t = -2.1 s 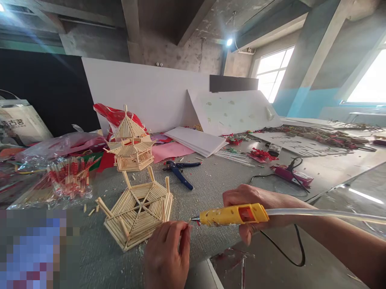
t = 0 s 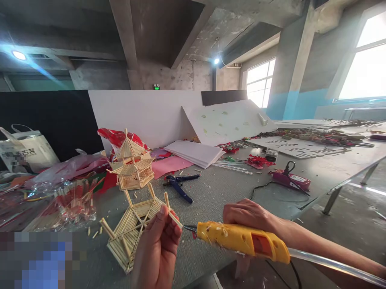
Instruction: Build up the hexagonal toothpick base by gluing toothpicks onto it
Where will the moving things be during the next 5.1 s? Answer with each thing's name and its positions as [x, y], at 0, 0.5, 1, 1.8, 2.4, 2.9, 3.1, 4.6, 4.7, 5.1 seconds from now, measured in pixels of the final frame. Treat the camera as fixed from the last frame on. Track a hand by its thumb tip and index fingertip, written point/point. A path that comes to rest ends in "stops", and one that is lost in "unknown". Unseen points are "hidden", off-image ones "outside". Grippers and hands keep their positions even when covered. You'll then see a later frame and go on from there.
yellow hot glue gun: [241, 240] [216, 191] [206, 170] stops

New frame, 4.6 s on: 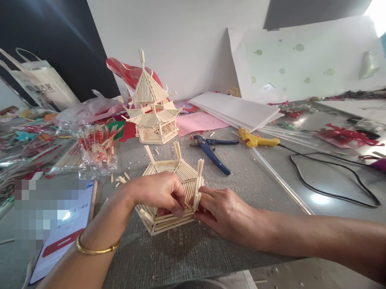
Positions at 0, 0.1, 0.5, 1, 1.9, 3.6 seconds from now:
left hand: [182, 218]/[184, 219] [182, 218]/[183, 220] [181, 218]/[184, 220] [165, 182]/[168, 178] [137, 212]/[147, 200] [136, 250]/[134, 228]

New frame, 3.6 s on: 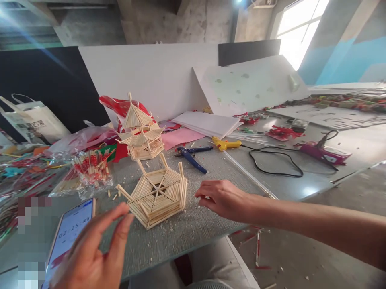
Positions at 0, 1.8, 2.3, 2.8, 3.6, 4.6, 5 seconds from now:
hexagonal toothpick base with posts: [157, 195] [157, 195] [157, 195] [157, 195] [160, 191] [156, 189] [155, 187]
right hand: [201, 200]/[198, 201] [209, 170]/[217, 174] unknown

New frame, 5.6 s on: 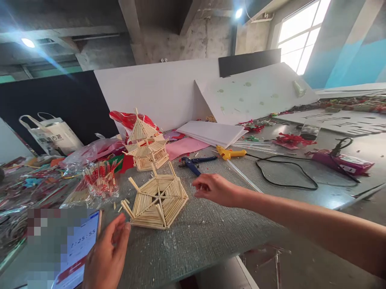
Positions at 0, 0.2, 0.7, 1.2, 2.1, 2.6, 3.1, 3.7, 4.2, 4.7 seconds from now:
hexagonal toothpick base with posts: [158, 200] [158, 200] [158, 200] [155, 206] [157, 205] [158, 205] [158, 204] [159, 204] [160, 202] [164, 206]
left hand: [129, 225]/[125, 218] [130, 219]/[126, 215] [131, 215]/[129, 214] [127, 210]/[127, 213] [130, 207]/[130, 211] [131, 207]/[130, 210] [130, 209]/[130, 210] [131, 209]/[129, 211] [130, 205]/[132, 204] unknown
right hand: [197, 193]/[196, 190] [182, 190]/[182, 187] [181, 194]/[183, 191] [190, 209]/[189, 212] [171, 196]/[169, 200] [175, 191]/[169, 190] [177, 172]/[176, 173] [180, 170]/[178, 170] [193, 181]/[185, 176] [207, 193]/[199, 189]

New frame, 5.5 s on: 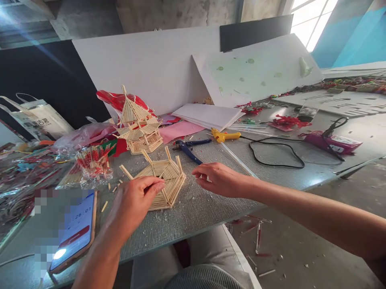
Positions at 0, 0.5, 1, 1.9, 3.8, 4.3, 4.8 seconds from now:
hexagonal toothpick base with posts: [160, 182] [161, 183] [161, 182] [160, 182] [156, 185] [158, 180] [160, 174]
left hand: [163, 183]/[164, 185] [163, 182]/[165, 185] [163, 182]/[165, 185] [164, 182]/[165, 185] [134, 179]/[133, 181] unknown
right hand: [201, 179]/[195, 180] [200, 182]/[195, 183] [182, 160]/[174, 157] [178, 158]/[176, 163] [209, 155]/[206, 157] [193, 164]/[187, 166] [204, 182]/[192, 173]

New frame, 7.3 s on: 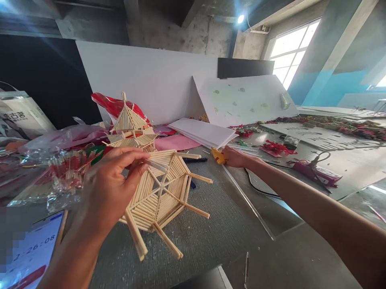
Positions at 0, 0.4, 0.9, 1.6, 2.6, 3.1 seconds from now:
yellow hot glue gun: [218, 157] [245, 142] [232, 161] [204, 205] [200, 207] [200, 207]
hexagonal toothpick base with posts: [159, 189] [160, 191] [161, 191] [163, 197] stops
left hand: [144, 163]/[148, 156] [144, 163]/[150, 156] [149, 163]/[154, 156] [156, 166]/[162, 159] [157, 171]/[164, 163] [156, 172]/[165, 164]
right hand: [227, 162]/[223, 159] [243, 154]/[238, 147] unknown

